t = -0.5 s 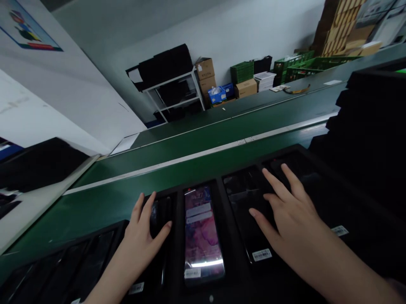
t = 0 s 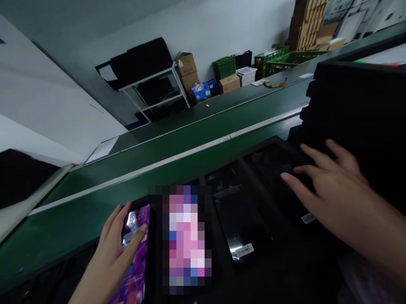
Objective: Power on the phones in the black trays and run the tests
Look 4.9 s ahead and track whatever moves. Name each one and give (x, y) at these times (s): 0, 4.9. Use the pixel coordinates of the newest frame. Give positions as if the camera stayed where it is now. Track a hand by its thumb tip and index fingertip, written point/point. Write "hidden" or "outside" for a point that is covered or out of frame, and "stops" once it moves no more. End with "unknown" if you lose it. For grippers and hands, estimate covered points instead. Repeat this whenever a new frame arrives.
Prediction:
left hand: (136, 222)/(128, 205) (99, 289)/(89, 245)
right hand: (282, 173)/(284, 175) (182, 255)/(176, 249)

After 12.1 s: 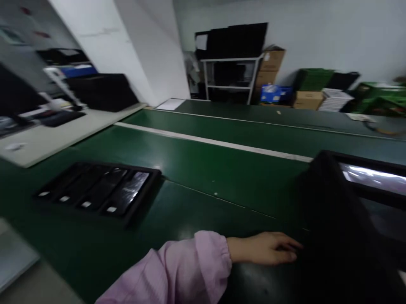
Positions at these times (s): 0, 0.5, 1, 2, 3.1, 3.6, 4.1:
black foam tray holding four phones: (98, 191) (98, 184) (208, 232) (204, 222) stops
left hand: (296, 258)/(300, 245) (136, 205)/(131, 211) outside/(268, 300) (182, 210)/(177, 187) (179, 193)/(168, 175) unknown

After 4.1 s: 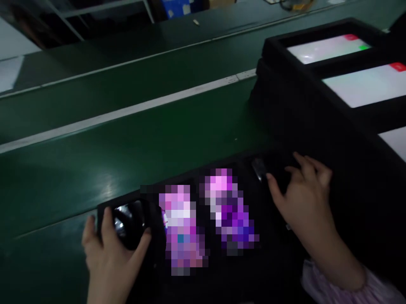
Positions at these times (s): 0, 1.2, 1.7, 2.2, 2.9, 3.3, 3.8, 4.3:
right hand: (271, 174)/(281, 168) (274, 200)/(276, 183) (271, 194)/(275, 178) (282, 191)/(277, 179) (264, 215)/(252, 203) (193, 270)/(185, 250) (199, 268)/(189, 258) (176, 295)/(171, 269)

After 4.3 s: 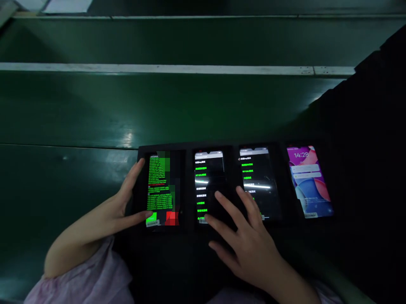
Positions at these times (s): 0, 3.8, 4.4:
left hand: (149, 204)/(137, 158) (158, 174)/(139, 148) (150, 192)/(129, 150)
right hand: (211, 237)/(204, 217) (306, 213)/(288, 211) (226, 223)/(222, 214)

